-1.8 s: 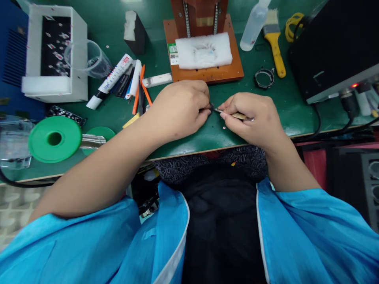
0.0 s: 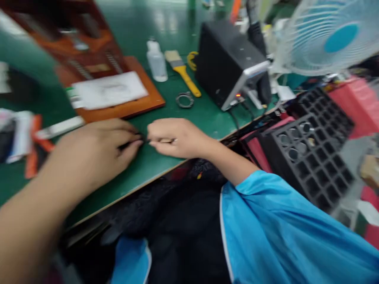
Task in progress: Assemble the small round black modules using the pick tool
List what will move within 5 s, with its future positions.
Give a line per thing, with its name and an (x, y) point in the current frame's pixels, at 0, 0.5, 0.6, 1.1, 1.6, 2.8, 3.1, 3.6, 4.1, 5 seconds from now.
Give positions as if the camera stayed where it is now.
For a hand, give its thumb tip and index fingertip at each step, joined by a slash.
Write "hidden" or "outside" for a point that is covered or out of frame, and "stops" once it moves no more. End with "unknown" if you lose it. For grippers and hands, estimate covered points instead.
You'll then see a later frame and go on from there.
wooden-handled pick tool: (161, 140) (169, 138) (164, 138) (165, 136) (167, 136) (167, 138) stops
small round black module: (137, 139) (143, 139) (142, 137) (143, 137) (143, 139) (144, 142) stops
left hand: (134, 140)/(139, 146) (138, 141)/(143, 144) (139, 141)/(143, 144) (139, 141)/(144, 145) (140, 141)/(146, 146) (146, 145)/(143, 145) (144, 143)/(144, 145) (139, 143)/(144, 148) stops
right hand: (150, 138)/(158, 148) (156, 142)/(162, 147) (154, 141)/(162, 147) (155, 140)/(162, 145) (157, 142)/(163, 145) (155, 144)/(161, 147) (153, 145)/(158, 145) (156, 145)/(162, 148) (156, 144)/(164, 150) (157, 144)/(166, 149)

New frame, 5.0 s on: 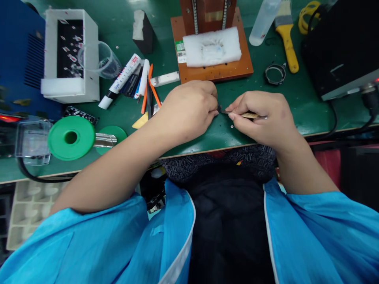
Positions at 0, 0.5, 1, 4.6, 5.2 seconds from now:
wooden-handled pick tool: (245, 114) (246, 115) (246, 112) (247, 99) (248, 99)
right hand: (230, 116)/(238, 124) (228, 116)/(238, 122) (228, 115)/(239, 121) (236, 99)/(236, 104) (235, 99)/(232, 105)

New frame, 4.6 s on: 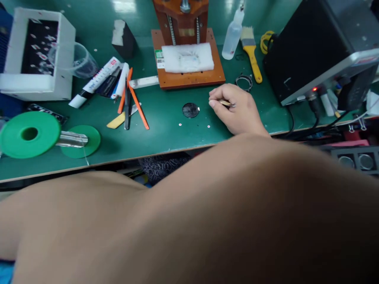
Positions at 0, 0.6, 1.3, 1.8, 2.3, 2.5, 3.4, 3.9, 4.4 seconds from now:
wooden-handled pick tool: (223, 103) (224, 102) (225, 105) (215, 107) (217, 109) stops
small round black module: (190, 110) (190, 110) (194, 102) (197, 96) (181, 67) (181, 71) (184, 74) (188, 78) (188, 79)
right hand: (213, 102)/(213, 107) (213, 102)/(210, 107) (214, 104)/(212, 106) (212, 114)/(208, 108) (185, 77)/(192, 72) (187, 80)/(191, 76) (188, 67)/(194, 67) (196, 75)/(196, 78) (196, 79)/(200, 78)

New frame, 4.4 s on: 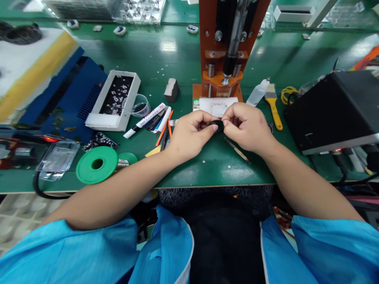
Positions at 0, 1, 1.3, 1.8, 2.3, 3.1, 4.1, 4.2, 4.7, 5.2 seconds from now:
left hand: (217, 129)/(216, 126) (213, 124)/(215, 123) (214, 125)/(217, 124) (212, 123)/(214, 123) (213, 124)/(216, 126) (213, 127)/(214, 126) (218, 129)/(214, 128) (220, 131)/(214, 129) (234, 132)/(217, 128) (230, 127)/(213, 124)
right hand: (223, 127)/(227, 127) (215, 121)/(218, 121) (218, 122)/(219, 125) (216, 117)/(219, 123) (219, 119)/(220, 125) (223, 123)/(221, 125) (212, 124)/(224, 120) (212, 124)/(226, 120) (214, 123)/(231, 120) (214, 113)/(231, 113)

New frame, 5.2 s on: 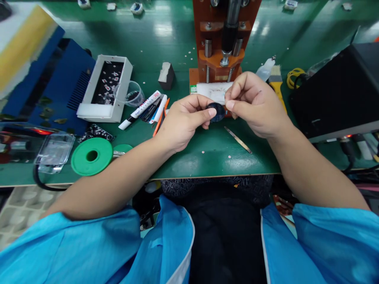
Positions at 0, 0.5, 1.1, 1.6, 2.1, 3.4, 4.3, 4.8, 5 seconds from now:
small round black module: (216, 112) (216, 114) (217, 114) (212, 102) (217, 104) (210, 108) stops
left hand: (230, 114)/(211, 112) (231, 117)/(214, 116) (228, 119)/(213, 113) (207, 106)/(211, 103) (213, 115)/(222, 104) (212, 112)/(211, 105) (215, 112)/(211, 107) (215, 106)/(208, 103) (215, 108)/(209, 106)
right hand: (212, 99)/(231, 99) (211, 108)/(227, 107) (211, 105)/(231, 104) (215, 104)/(227, 106) (218, 110)/(225, 109) (215, 119)/(219, 117) (215, 120)/(220, 118) (210, 117)/(216, 115) (215, 117)/(217, 117)

